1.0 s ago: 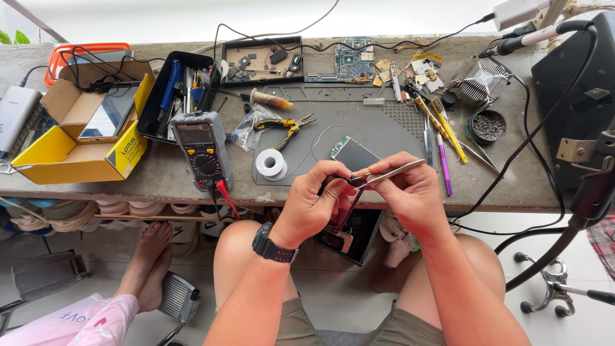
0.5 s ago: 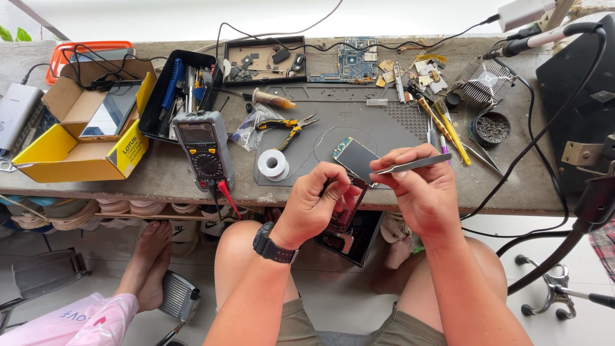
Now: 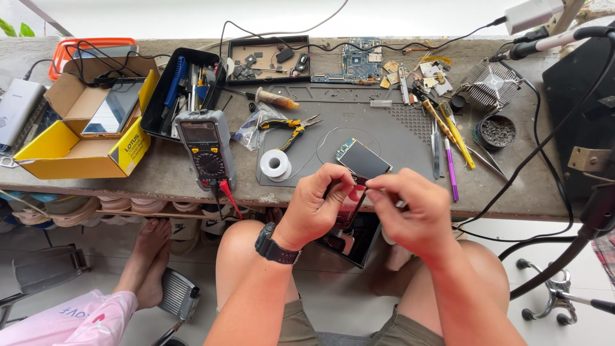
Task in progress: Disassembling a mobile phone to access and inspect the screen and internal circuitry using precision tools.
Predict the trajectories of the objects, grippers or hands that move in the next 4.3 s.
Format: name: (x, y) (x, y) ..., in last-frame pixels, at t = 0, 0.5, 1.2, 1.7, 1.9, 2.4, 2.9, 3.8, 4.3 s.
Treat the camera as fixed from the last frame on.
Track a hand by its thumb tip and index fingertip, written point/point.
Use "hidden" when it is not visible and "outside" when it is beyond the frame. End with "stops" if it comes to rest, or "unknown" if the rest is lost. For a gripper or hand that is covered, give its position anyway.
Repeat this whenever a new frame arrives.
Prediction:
black phone frame: (348, 205) (346, 202) (347, 203) (331, 185) (331, 185) (330, 187) (351, 194) (349, 200) (345, 200)
metal tweezers: (397, 203) (383, 204) (404, 176) (399, 163) (401, 167) (406, 176) (410, 186) (399, 186) hidden
left hand: (352, 182)/(355, 187) (344, 183)/(343, 167) (348, 185)/(349, 165) (321, 165)/(317, 146) (321, 164)/(314, 144) (319, 165)/(316, 147) (340, 173)/(345, 160) (344, 182)/(348, 163) (335, 180)/(344, 166)
right hand: (370, 190)/(368, 186) (361, 183)/(360, 183) (376, 177)/(374, 175) (385, 156)/(384, 156) (351, 103)/(350, 103) (317, 63)/(316, 65) (385, 175)/(381, 169) (370, 182)/(368, 172) (398, 156)/(401, 136)

